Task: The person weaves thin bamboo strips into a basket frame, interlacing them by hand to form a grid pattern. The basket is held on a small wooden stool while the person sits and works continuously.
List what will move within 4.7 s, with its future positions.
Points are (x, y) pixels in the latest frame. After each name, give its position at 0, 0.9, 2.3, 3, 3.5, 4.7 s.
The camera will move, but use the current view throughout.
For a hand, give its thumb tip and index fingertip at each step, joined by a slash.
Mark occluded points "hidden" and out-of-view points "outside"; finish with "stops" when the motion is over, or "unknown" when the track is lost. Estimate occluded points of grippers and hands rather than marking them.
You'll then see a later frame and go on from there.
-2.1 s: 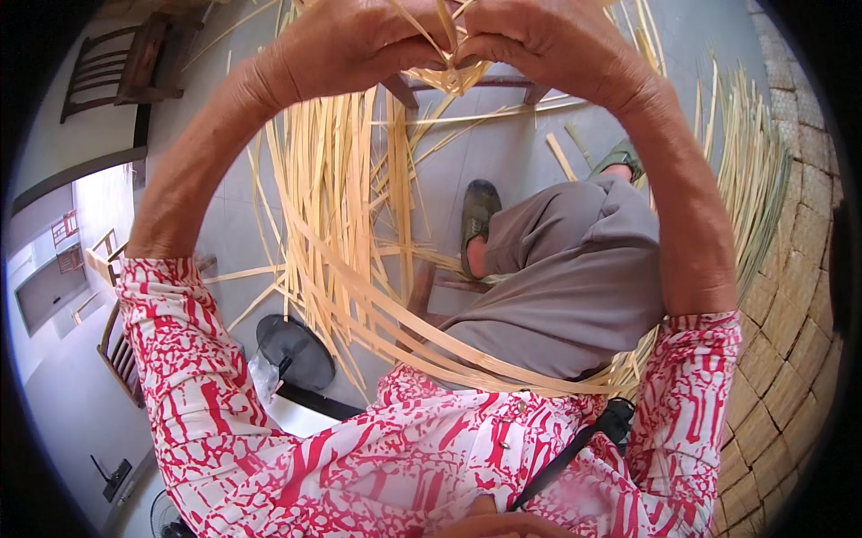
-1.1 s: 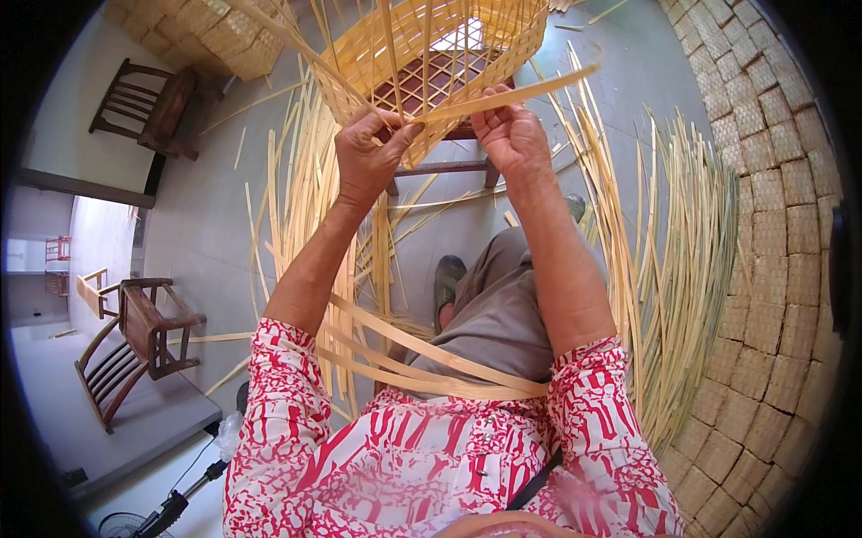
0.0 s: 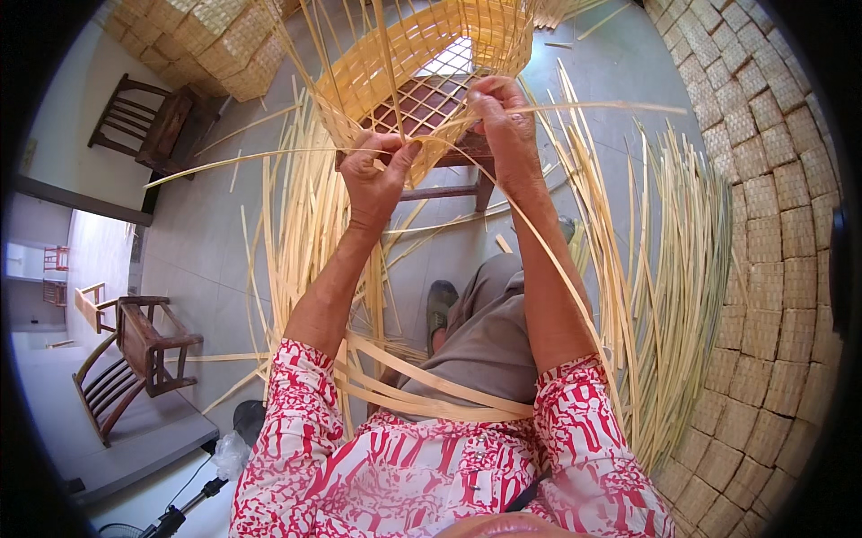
partly woven bamboo basket: (423, 74) (427, 86) (425, 101) (418, 96) (412, 102) (387, 104)
long thin bamboo strip: (539, 110) (553, 62) (552, 145) (562, 117) (547, 102) (524, 213)
left hand: (418, 145)/(408, 145) (401, 145)/(398, 148) (433, 139)/(430, 129) (440, 127)/(433, 121) (402, 124)/(408, 106) (444, 139)/(436, 131)
right hand: (485, 92)/(471, 84) (464, 111)/(486, 77) (497, 116)/(488, 112) (478, 113)/(477, 112) (504, 117)/(494, 129) (444, 122)/(447, 75)

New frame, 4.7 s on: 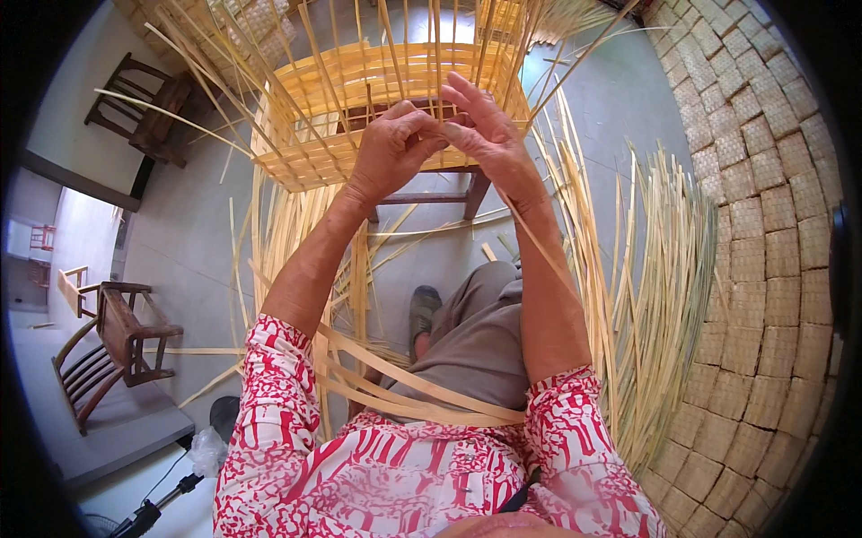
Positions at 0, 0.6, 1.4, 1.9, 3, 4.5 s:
partly woven bamboo basket: (393, 102) (394, 105) (392, 109) (367, 121) (388, 169) (362, 111)
long thin bamboo strip: (519, 218) (542, 143) (593, 123) (584, 201) (546, 189) (516, 123)
left hand: (444, 142)/(438, 133) (439, 135)/(432, 131) (424, 116)/(432, 112) (343, 153)/(341, 140) (403, 194)/(402, 189) (380, 170)/(376, 162)
right hand: (449, 123)/(454, 79) (499, 105)/(517, 73) (504, 122)/(556, 82) (467, 150)/(467, 147) (425, 181)/(452, 184) (409, 149)/(414, 144)

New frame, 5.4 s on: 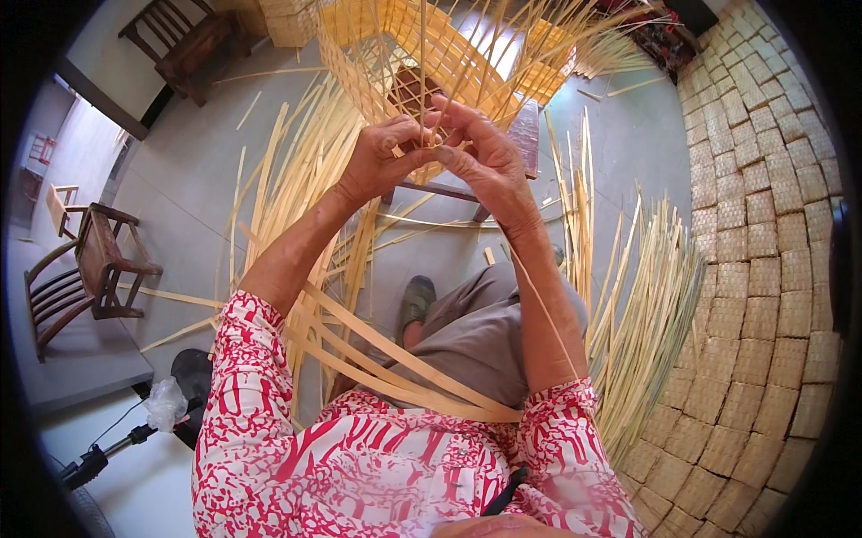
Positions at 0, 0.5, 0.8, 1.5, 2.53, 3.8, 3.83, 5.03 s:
partly woven bamboo basket: (420, 74) (422, 80) (420, 83) (428, 82) (423, 92) (419, 91) (418, 91) (475, 89)
long thin bamboo strip: (528, 280) (521, 160) (558, 153) (571, 149) (526, 124) (513, 132) (513, 133) (550, 171)
left hand: (438, 154)/(431, 141) (442, 154)/(441, 137) (442, 154)/(439, 137) (441, 145)/(435, 136) (392, 132)/(386, 130) (383, 102)/(354, 88) (380, 100)/(355, 86) (478, 138)/(481, 129)
right hand: (439, 145)/(435, 118) (493, 118)/(478, 116) (494, 115)/(488, 98) (545, 120)/(530, 120) (514, 132)/(510, 133) (506, 132)/(500, 120) (506, 132)/(500, 120) (530, 154)/(529, 152)

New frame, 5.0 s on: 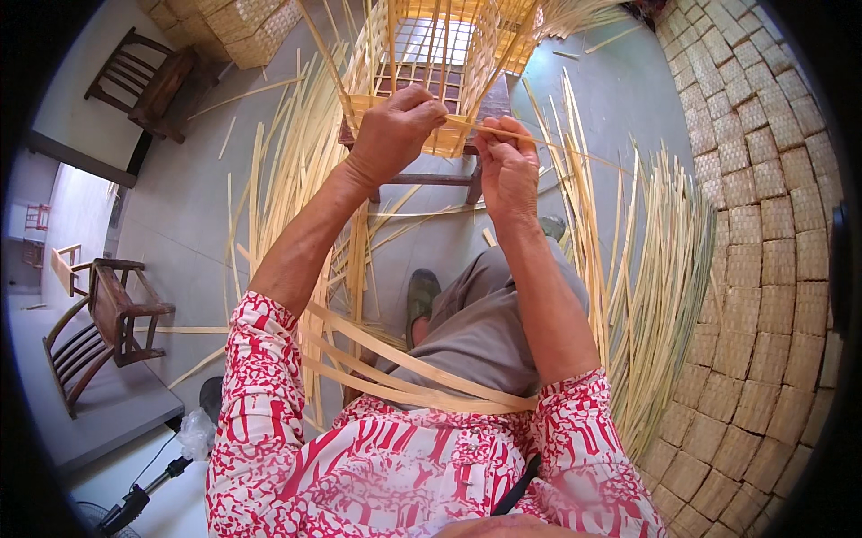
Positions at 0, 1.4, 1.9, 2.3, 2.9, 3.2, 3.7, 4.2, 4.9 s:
partly woven bamboo basket: (428, 70) (424, 66) (412, 73) (408, 86) (407, 107) (403, 117) (424, 86) (415, 75) (424, 63)
long thin bamboo strip: (525, 139) (568, 139) (565, 154) (563, 143) (542, 157) (541, 166) (564, 114) (545, 120) (458, 135)
left hand: (442, 120)/(443, 109) (446, 94)/(456, 78) (436, 109)/(439, 96) (431, 117)/(435, 110) (410, 155)/(406, 146) (408, 163)/(407, 153) (430, 202)/(432, 185) (414, 153)/(408, 142) (396, 137)/(385, 129)
right hand: (502, 125)/(501, 124) (485, 108)/(501, 88) (457, 116)/(456, 111) (453, 124)/(452, 120) (433, 160)/(437, 158) (429, 159)/(445, 161) (444, 186)/(452, 178) (436, 140)/(450, 137) (474, 97)/(456, 96)

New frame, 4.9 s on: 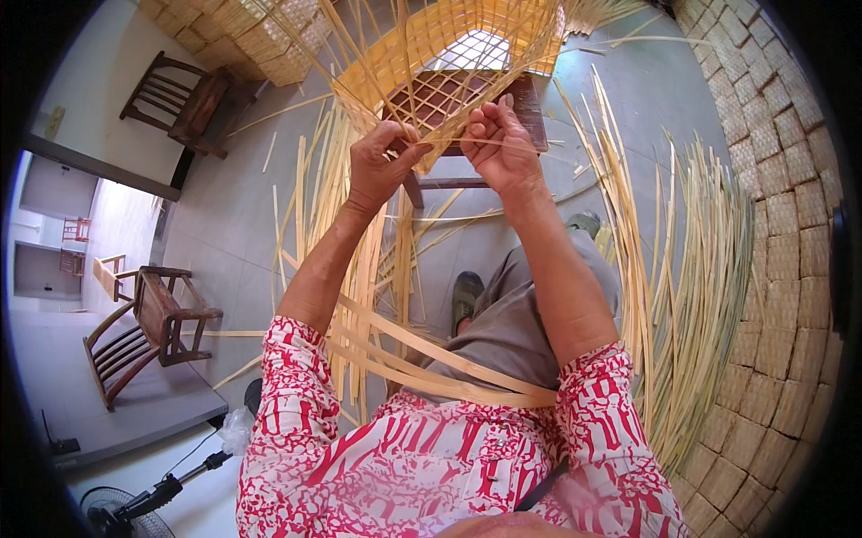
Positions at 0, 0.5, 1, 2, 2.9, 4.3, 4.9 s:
partly woven bamboo basket: (444, 74) (438, 62) (444, 73) (447, 69) (439, 80) (423, 78) (434, 80)
long thin bamboo strip: (485, 141) (535, 237) (555, 133) (612, 20) (597, 90) (504, 142) (542, 124)
left hand: (426, 147)/(415, 140) (425, 147)/(411, 141) (424, 146)/(414, 138) (407, 133)/(398, 130) (377, 128)/(369, 116) (445, 126)/(441, 118) (439, 106)/(434, 105)
right hand: (497, 103)/(480, 103) (425, 139)/(419, 130) (466, 101)/(462, 89) (490, 122)/(474, 87) (496, 84)/(496, 88) (471, 103)/(459, 89) (476, 101)/(471, 96)

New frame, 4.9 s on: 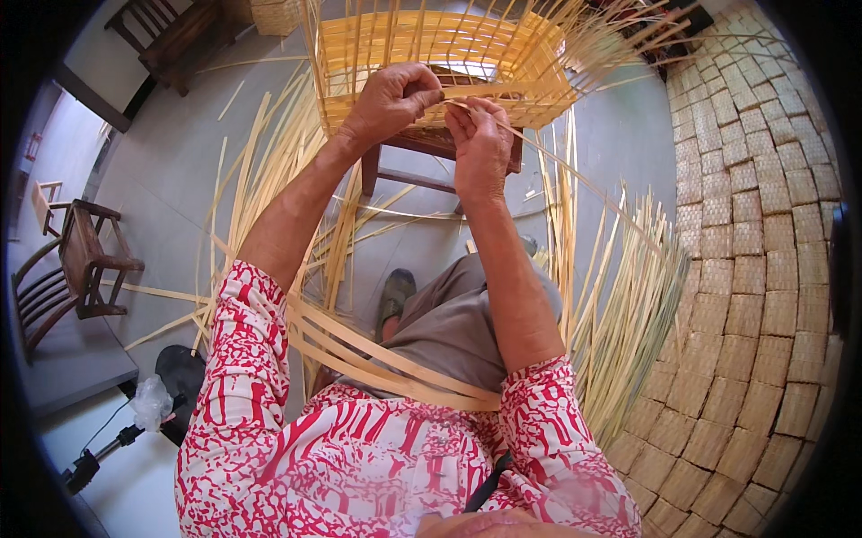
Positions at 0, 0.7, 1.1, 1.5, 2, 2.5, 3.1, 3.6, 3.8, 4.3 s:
partly woven bamboo basket: (444, 73) (440, 81) (438, 83) (433, 75) (433, 64) (425, 62) (430, 62) stops
long thin bamboo strip: (532, 145) (473, 107) (489, 108) (474, 98) (476, 120) (501, 105) (503, 125) (487, 89) (485, 86) (479, 86)
left hand: (440, 99)/(435, 96) (414, 100)/(423, 89) (446, 114)/(455, 104) (448, 97)/(449, 89) (446, 105)/(446, 98) (452, 98)/(449, 95) (456, 88)/(456, 86) (451, 88)/(448, 85) stops
right hand: (477, 106)/(473, 100) (507, 117)/(501, 119) (493, 112)/(490, 116) (485, 107)/(482, 108) (491, 104)/(492, 81) (482, 95)/(479, 90) (469, 107)/(474, 103) (516, 97)/(525, 88) (509, 94)/(515, 94) (496, 92)/(516, 101)

